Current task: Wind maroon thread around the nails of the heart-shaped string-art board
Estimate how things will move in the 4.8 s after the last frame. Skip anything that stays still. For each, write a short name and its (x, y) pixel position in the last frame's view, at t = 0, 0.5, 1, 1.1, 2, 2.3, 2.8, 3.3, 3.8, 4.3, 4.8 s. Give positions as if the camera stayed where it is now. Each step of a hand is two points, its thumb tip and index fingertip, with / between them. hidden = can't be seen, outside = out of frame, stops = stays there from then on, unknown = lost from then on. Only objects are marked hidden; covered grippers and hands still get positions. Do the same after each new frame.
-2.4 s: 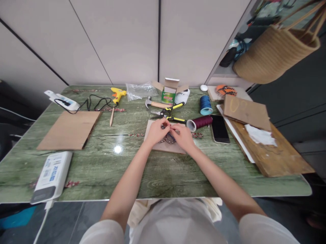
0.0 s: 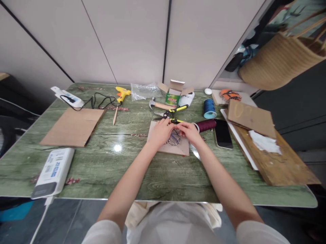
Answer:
left hand: (173, 128)/(173, 129) (174, 130)/(175, 131) (168, 123)/(169, 119) (165, 122)/(167, 119) (173, 127)/(172, 128) (174, 128)/(173, 128) (175, 127)/(175, 127) (173, 123)/(173, 123) (174, 128)/(173, 128) (175, 129)/(176, 128) (174, 130)/(174, 130)
right hand: (177, 126)/(176, 128) (178, 127)/(179, 129) (174, 123)/(174, 124) (173, 122)/(173, 124) (176, 133)/(173, 133) (178, 132)/(175, 132) (182, 123)/(181, 126) (175, 119)/(173, 121) (177, 126)/(176, 128) stops

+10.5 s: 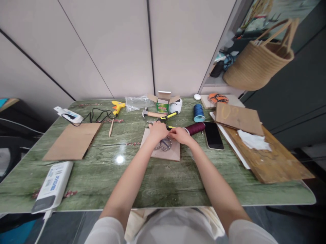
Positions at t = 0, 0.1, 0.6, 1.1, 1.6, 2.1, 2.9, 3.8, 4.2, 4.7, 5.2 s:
left hand: (165, 130)/(164, 129) (165, 130)/(164, 130) (164, 132)/(162, 133) (163, 132)/(163, 134) (164, 132)/(165, 133) (163, 135)/(163, 137) (172, 132)/(170, 132) (163, 132)/(161, 133) (164, 136)/(163, 138) (164, 138)/(164, 138) (164, 140)/(165, 139)
right hand: (170, 134)/(171, 137) (169, 134)/(171, 138) (169, 135)/(170, 138) (168, 134)/(170, 137) (169, 133)/(171, 137) (169, 136)/(169, 139) (176, 134)/(176, 137) (170, 131)/(170, 134) stops

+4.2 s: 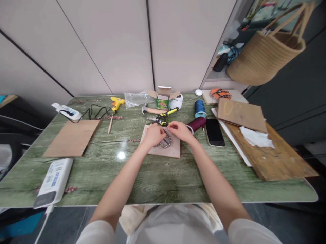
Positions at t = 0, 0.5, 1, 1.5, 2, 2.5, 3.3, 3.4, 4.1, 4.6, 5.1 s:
left hand: (164, 133)/(163, 135) (163, 135)/(163, 135) (163, 136)/(164, 135) (167, 135)/(167, 133) (171, 129)/(168, 130) (171, 127)/(168, 129) (167, 125)/(167, 124) (166, 126)/(166, 124) (165, 128)/(167, 125) unknown

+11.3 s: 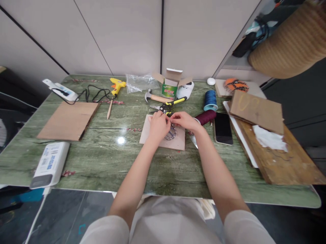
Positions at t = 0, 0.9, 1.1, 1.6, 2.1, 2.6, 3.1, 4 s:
left hand: (169, 120)/(169, 121) (167, 119)/(167, 120) (166, 118)/(166, 119) (163, 118)/(163, 119) (163, 118)/(163, 119) (164, 120)/(163, 121) (165, 121)/(165, 121) (161, 119)/(162, 119)

